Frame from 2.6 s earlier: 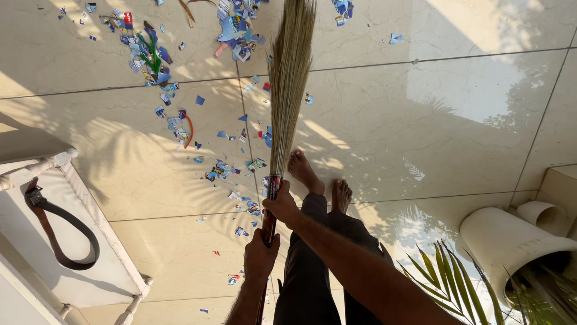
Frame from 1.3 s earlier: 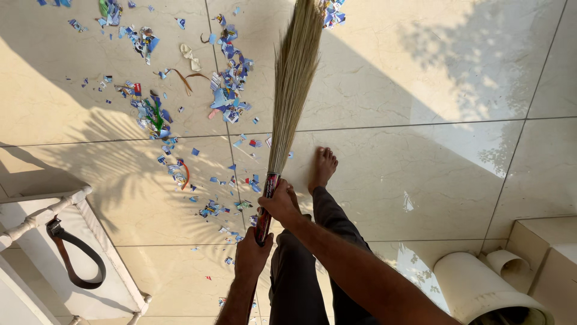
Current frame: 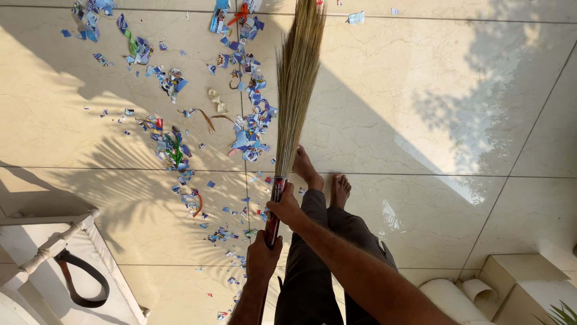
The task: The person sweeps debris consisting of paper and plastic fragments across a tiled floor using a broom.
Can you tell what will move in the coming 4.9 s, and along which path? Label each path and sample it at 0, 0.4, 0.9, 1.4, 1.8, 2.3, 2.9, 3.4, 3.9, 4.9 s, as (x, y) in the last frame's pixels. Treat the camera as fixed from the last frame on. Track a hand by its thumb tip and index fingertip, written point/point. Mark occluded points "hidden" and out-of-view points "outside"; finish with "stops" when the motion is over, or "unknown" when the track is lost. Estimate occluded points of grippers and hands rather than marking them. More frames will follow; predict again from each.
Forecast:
grass broom with red and black handle: (282, 170) (380, 128) (298, 117) (333, 69) (398, 28) (256, 18) outside outside outside outside
blue paper and plastic scraps: (207, 117) (207, 117) (207, 117) (207, 117) (207, 117) (207, 117) (207, 117) outside outside outside
left hand: (282, 238)/(269, 239) (345, 183)/(330, 177) (300, 180)/(285, 183) (325, 144)/(307, 148) (362, 84)/(342, 80) (263, 82)/(248, 92) outside outside outside outside
right hand: (269, 203)/(283, 189) (355, 146)/(358, 147) (284, 149)/(296, 137) (312, 104)/(327, 95) (364, 54)/(364, 61) (243, 56)/(258, 50) outside outside outside outside

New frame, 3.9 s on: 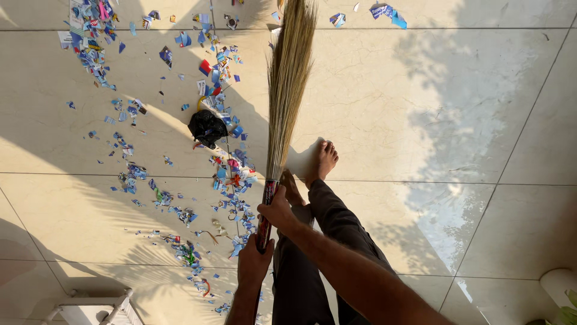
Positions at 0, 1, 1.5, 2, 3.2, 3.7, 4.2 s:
grass broom with red and black handle: (273, 173) (242, 134) (292, 114) (434, 70) (303, 32) (217, 57) (201, 3)
blue paper and plastic scraps: (194, 158) (171, 122) (175, 69) (175, 69) (175, 69) outside outside
left hand: (274, 241)/(262, 242) (241, 195)/(231, 200) (259, 176)/(247, 175) (384, 108)/(370, 99) (282, 106)/(266, 114) (205, 117)/(195, 126) (203, 77)/(195, 92)
right hand: (260, 206)/(274, 195) (230, 164)/(245, 155) (264, 140)/(284, 133) (402, 82)/(401, 85) (278, 74)/(298, 68) (201, 94)/(221, 89) (185, 44)/(208, 34)

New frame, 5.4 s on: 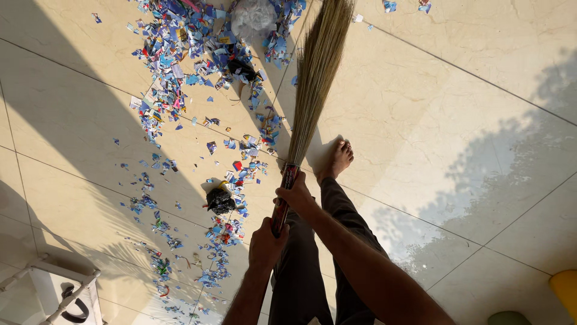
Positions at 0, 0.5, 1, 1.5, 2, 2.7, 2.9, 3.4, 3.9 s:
grass broom with red and black handle: (294, 159) (386, 136) (295, 109) (362, 98) (402, 43) (417, 64) (506, 69) (509, 19) outside
blue paper and plastic scraps: (198, 86) (198, 86) (184, 36) (203, 70) stops
left hand: (288, 226)/(275, 227) (352, 191)/(336, 185) (282, 174)/(268, 175) (321, 159)/(308, 152) (372, 106)/(353, 103) (381, 136)/(361, 131) (441, 114)/(426, 102) (454, 69)/(439, 62) (359, 26)/(338, 33)
right hand: (277, 189)/(289, 176) (359, 156)/(362, 158) (275, 138)/(290, 130) (333, 122)/(346, 118) (376, 71)/(378, 73) (383, 95)/(391, 93) (462, 87)/(460, 90) (475, 39)/(476, 42) outside

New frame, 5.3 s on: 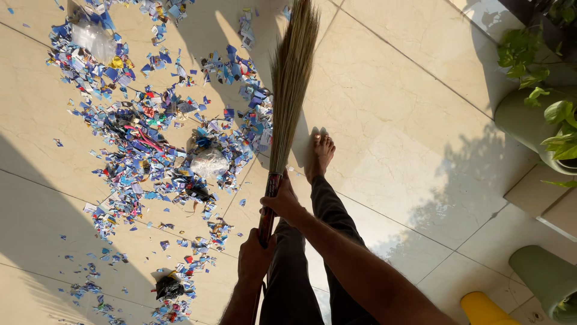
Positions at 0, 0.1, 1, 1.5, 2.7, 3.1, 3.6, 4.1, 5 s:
grass broom with red and black handle: (277, 168) (305, 158) (290, 101) (328, 120) outside outside outside outside outside
blue paper and plastic scraps: (158, 144) (158, 144) (158, 144) (158, 144) (150, 112) (133, 63) stops
left hand: (275, 236)/(263, 237) (295, 225)/(281, 224) (300, 171)/(287, 168) (317, 185)/(300, 181) (261, 51)/(246, 66) outside outside outside outside
right hand: (262, 200)/(273, 185) (287, 187)/(298, 176) (281, 137)/(290, 125) (313, 146)/(316, 146) (245, 29)/(262, 27) outside outside outside outside

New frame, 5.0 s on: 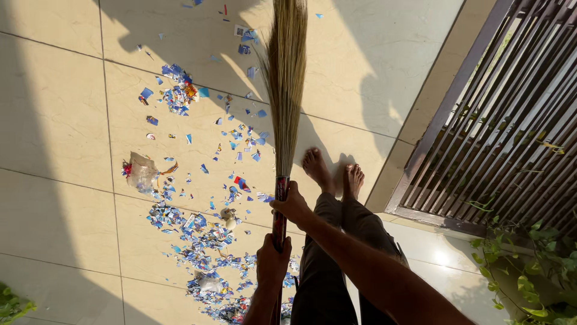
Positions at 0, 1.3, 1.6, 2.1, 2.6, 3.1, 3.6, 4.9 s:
grass broom with red and black handle: (284, 171) (398, 24) outside outside outside outside outside outside
blue paper and plastic scraps: (198, 230) (198, 230) (198, 230) outside outside outside outside outside
left hand: (290, 238)/(280, 243) (376, 96)/(355, 96) (396, 45)/(372, 48) (309, 66)/(296, 83) outside outside outside outside
right hand: (272, 203)/(284, 190) (369, 56)/(401, 35) (394, 10)/(410, 9) (275, 37)/(302, 3) outside outside outside outside

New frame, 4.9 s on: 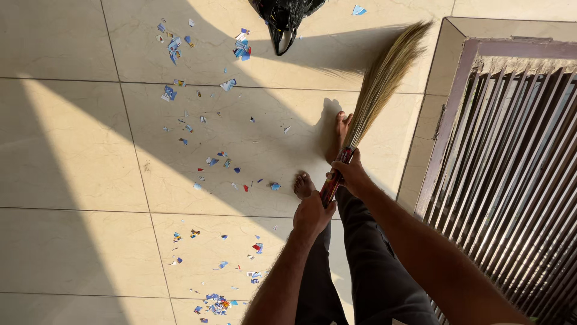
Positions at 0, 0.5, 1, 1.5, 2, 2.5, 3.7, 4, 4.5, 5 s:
grass broom with red and black handle: (351, 144) (286, 139) (356, 112) (278, 59) (321, 17) outside outside outside outside outside
blue paper and plastic scraps: (216, 181) (213, 144) (219, 83) (190, 43) (180, 14) (180, 2) outside outside outside outside
large black plastic bag with handles: (285, 13) outside outside outside outside stops
left hand: (336, 206)/(318, 205) (303, 205)/(295, 215) (337, 182)/(320, 183) (282, 122)/(271, 134) (299, 92)/(283, 99) (278, 30)/(263, 48) outside outside outside outside
right hand: (334, 164)/(345, 153) (277, 174)/(295, 142) (335, 138)/(362, 122) (266, 90)/(285, 66) (298, 51)/(332, 31) (256, 3)/outside outside outside outside outside

